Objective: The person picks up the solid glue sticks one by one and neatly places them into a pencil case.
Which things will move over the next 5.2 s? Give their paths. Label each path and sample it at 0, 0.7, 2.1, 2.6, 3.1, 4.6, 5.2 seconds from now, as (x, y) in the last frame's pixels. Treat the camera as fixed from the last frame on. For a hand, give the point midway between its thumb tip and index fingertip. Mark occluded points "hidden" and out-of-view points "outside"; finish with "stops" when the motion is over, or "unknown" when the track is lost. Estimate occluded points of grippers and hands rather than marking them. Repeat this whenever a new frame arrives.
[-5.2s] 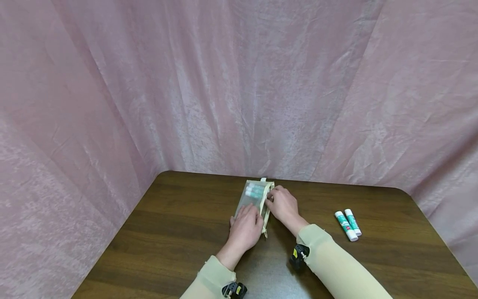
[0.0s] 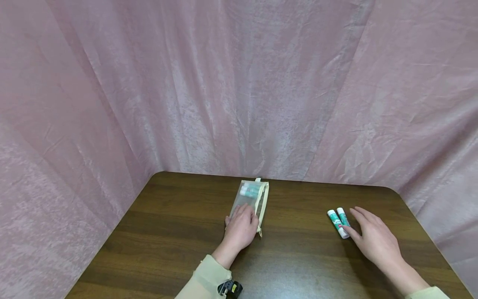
white and green glue stick: (338, 224) (338, 224) (338, 224) (339, 221) (338, 222) (324, 221) (313, 221)
right hand: (343, 218) (347, 223) (344, 223) (347, 221) (344, 221) (347, 224) (351, 226)

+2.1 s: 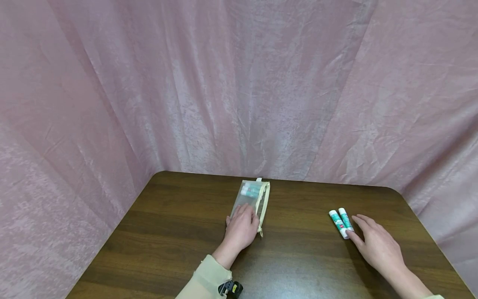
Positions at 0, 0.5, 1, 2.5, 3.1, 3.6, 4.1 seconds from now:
white and green glue stick: (347, 220) (347, 220) (346, 220) (348, 220) (348, 218) (346, 214) (340, 209)
white and green glue stick: (339, 224) (341, 222) (339, 222) (325, 222) (314, 221) (307, 220) (299, 220)

